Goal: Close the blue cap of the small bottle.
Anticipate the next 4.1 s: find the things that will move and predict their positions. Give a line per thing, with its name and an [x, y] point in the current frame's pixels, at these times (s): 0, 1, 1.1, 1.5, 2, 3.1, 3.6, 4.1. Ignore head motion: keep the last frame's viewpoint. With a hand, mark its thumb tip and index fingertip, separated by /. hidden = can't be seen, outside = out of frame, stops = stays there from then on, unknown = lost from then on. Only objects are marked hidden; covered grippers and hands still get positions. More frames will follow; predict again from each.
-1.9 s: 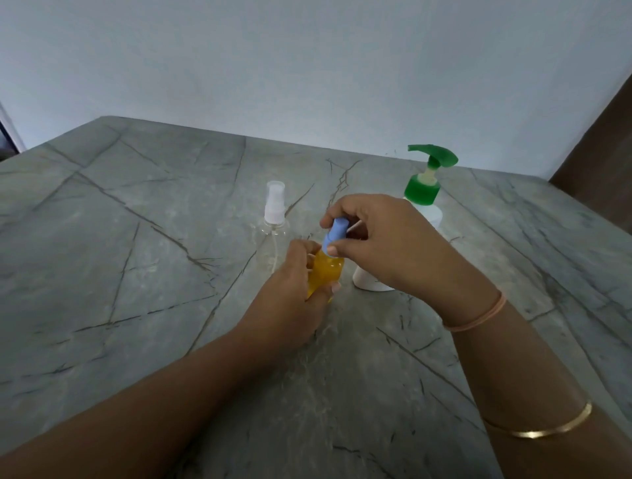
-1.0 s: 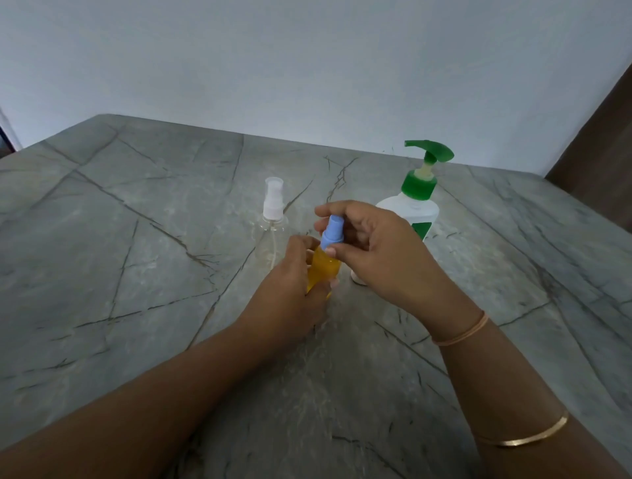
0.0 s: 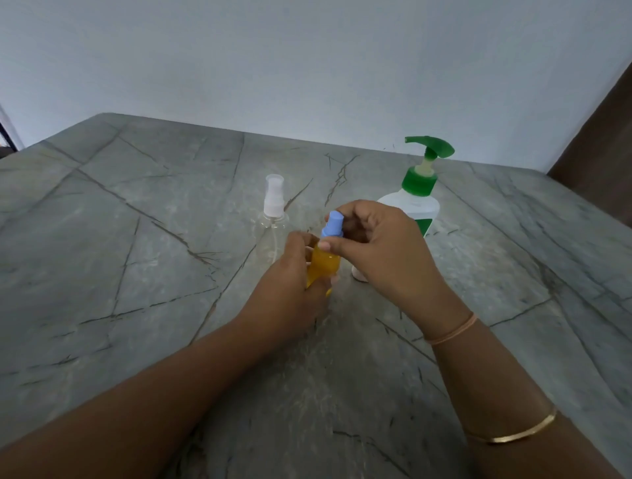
small bottle of yellow liquid: [322, 265] [322, 269] [323, 268] [322, 272] [390, 290] [417, 199] [418, 198] hidden
blue spray cap: [333, 225] [336, 230] [336, 229] [340, 230] [424, 249] [437, 176] stops
left hand: [336, 268]/[321, 237] [337, 274]/[321, 248] [335, 274]/[321, 250] [327, 267]/[317, 251] [365, 303]/[340, 242] [351, 292]/[348, 261] [342, 286]/[343, 262] [318, 235]/[314, 208]
right hand: [318, 238]/[323, 218] [321, 243]/[318, 231] [320, 241]/[321, 236] [315, 233]/[328, 238] [375, 268]/[382, 247] [409, 195]/[410, 185] [418, 192]/[437, 163] [447, 182]/[450, 157]

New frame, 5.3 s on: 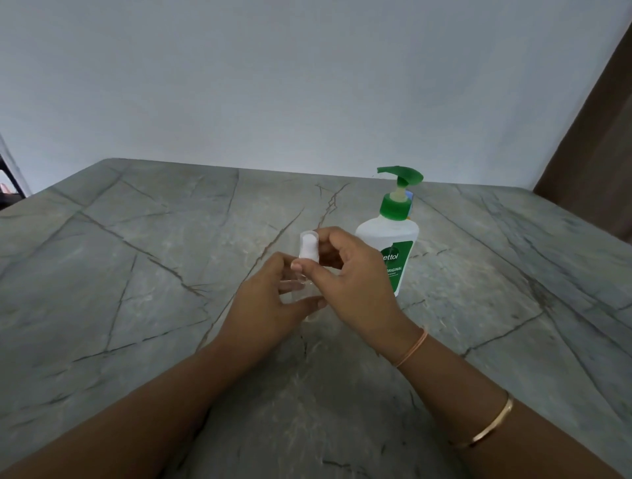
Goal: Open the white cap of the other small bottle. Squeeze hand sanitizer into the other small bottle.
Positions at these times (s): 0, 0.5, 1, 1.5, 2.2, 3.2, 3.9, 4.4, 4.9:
small clear plastic bottle: [304, 289] [308, 291] [307, 290] [307, 291] [306, 290] [307, 286] [305, 287] [327, 225] [343, 190]
white spray cap with tube: [309, 248] [313, 249] [313, 249] [317, 249] [325, 248] [420, 251] [387, 321] stops
left hand: [327, 296]/[308, 265] [327, 298]/[314, 266] [325, 298]/[313, 262] [326, 297]/[315, 262] [331, 301]/[319, 260] [325, 297]/[308, 258] [327, 297]/[307, 256] [353, 236]/[334, 199] [365, 209]/[358, 172]
right hand: [294, 258]/[302, 237] [296, 262]/[313, 221] [302, 262]/[313, 198] [289, 263]/[312, 202] [303, 253]/[311, 197] [400, 254]/[399, 243] [377, 301]/[388, 294] [449, 124]/[447, 160] [371, 132]/[370, 174]

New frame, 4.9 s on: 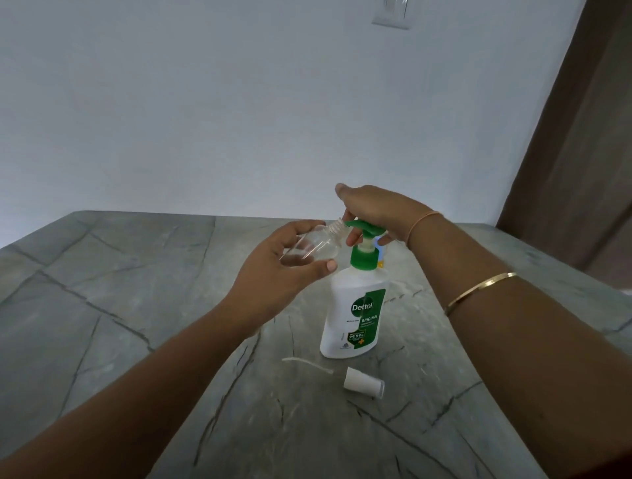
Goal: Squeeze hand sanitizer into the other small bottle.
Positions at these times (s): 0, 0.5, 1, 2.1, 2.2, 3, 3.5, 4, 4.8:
left hand: [336, 263]/[327, 226] [339, 270]/[320, 233] [334, 263]/[318, 222] [321, 268]/[299, 237] [321, 268]/[298, 236] [318, 266]/[297, 232] stops
right hand: [338, 187]/[340, 225] [331, 217]/[338, 233] [330, 208]/[338, 229] [331, 216]/[338, 235] [332, 207]/[338, 227] [344, 198]/[341, 224] [334, 215]/[333, 254] [341, 213]/[338, 252] [343, 219]/[339, 248]

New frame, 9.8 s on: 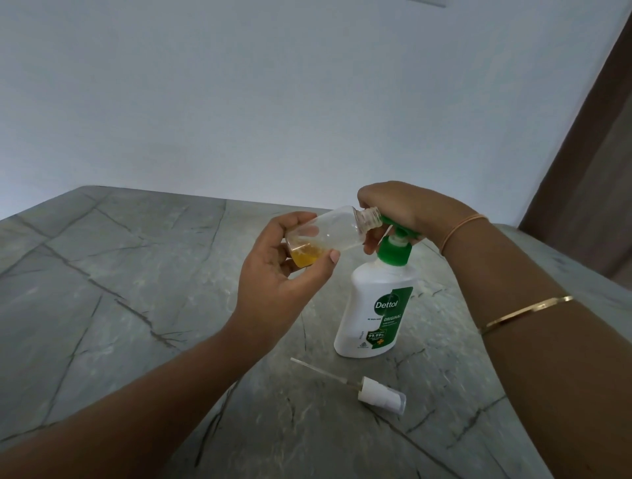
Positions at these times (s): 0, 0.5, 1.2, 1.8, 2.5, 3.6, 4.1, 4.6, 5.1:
small clear plastic bottle: [328, 235] [330, 237] [330, 238] [332, 240] [334, 250] [335, 255] stops
left hand: [334, 254]/[316, 219] [340, 256]/[319, 221] [339, 257]/[319, 221] [341, 260]/[321, 226] [345, 268]/[326, 232] [349, 275]/[331, 242] [348, 272]/[331, 244] [354, 273]/[332, 243] [350, 276]/[331, 245]
right hand: [363, 209]/[362, 238] [366, 199]/[361, 224] [364, 197]/[364, 220] [366, 197]/[361, 227] [363, 201]/[362, 225] [359, 213]/[363, 224] [360, 204]/[363, 219] [359, 199]/[361, 225] [362, 210]/[364, 225]

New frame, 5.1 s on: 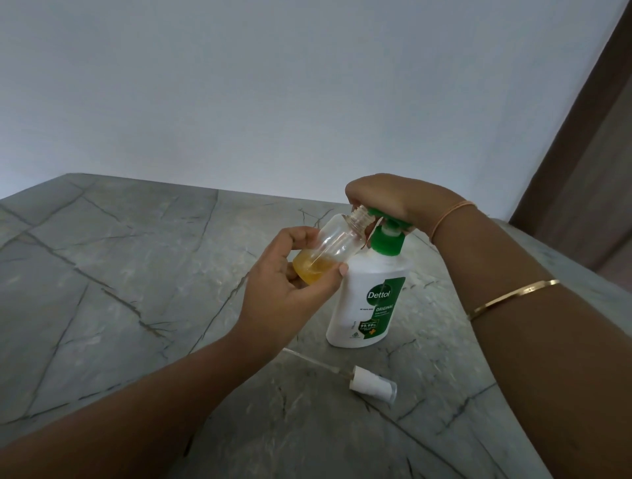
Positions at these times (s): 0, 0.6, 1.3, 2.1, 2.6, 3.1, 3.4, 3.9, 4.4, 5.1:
right hand: [356, 200]/[358, 214] [352, 206]/[357, 220] [356, 210]/[356, 230] [355, 209]/[358, 233] [356, 203]/[358, 223] [357, 195]/[358, 224] [355, 205]/[361, 222] stops

